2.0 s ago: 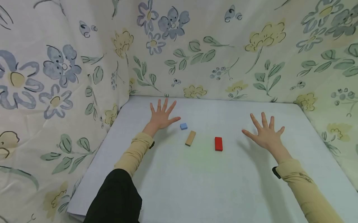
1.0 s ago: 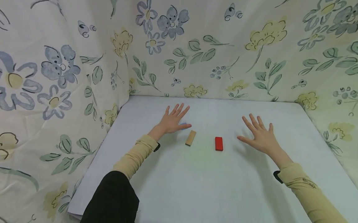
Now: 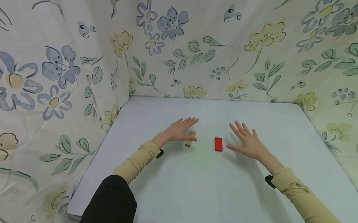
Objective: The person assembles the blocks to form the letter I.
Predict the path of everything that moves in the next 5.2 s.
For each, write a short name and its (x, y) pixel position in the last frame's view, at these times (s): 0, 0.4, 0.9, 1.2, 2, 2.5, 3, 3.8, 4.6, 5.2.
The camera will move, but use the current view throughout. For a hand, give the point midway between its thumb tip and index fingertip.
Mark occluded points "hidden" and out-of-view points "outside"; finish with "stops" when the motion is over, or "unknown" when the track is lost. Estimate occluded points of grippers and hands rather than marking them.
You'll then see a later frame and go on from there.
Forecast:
red rectangular block: (219, 144) (219, 144) (219, 144) (219, 144) (219, 144) (218, 143) (218, 143) (218, 142) (220, 137) (218, 134)
left hand: (197, 130) (196, 134) (193, 136) (192, 138) (190, 139) stops
right hand: (229, 136) (224, 139) (222, 142) (222, 142) (220, 145) (221, 144) (221, 144) (221, 143) (222, 138) (221, 135)

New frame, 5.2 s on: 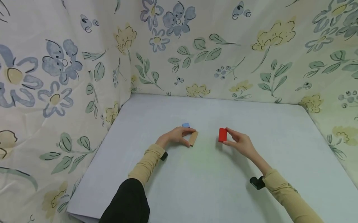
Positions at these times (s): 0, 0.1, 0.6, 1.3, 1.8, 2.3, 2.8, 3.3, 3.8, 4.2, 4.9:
red rectangular block: (223, 135) (222, 135) (220, 133) (217, 134) (214, 136) (212, 140) (211, 143) (210, 145) stops
right hand: (225, 136) (225, 135) (223, 134) (219, 135) (216, 137) (214, 140) (213, 144) (212, 146) (212, 147) stops

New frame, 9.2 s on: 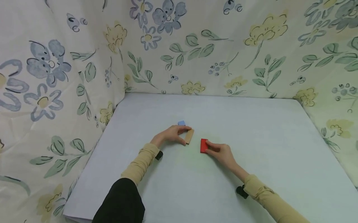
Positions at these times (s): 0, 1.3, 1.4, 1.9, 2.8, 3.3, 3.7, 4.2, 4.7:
natural wood rectangular block: (189, 137) (191, 134) (191, 132) (190, 122) (200, 116) (204, 112) (207, 111) (207, 113) (207, 116)
left hand: (189, 137) (190, 134) (191, 132) (190, 123) (199, 116) (204, 113) (207, 112) (207, 114) (206, 117)

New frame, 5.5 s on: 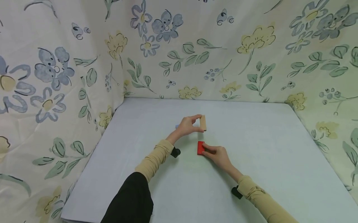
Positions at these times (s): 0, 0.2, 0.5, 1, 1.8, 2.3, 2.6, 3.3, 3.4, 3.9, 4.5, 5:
natural wood rectangular block: (203, 123) (203, 124) (203, 126) (202, 129) (202, 132) stops
left hand: (203, 123) (203, 125) (203, 127) (203, 129) (203, 133) stops

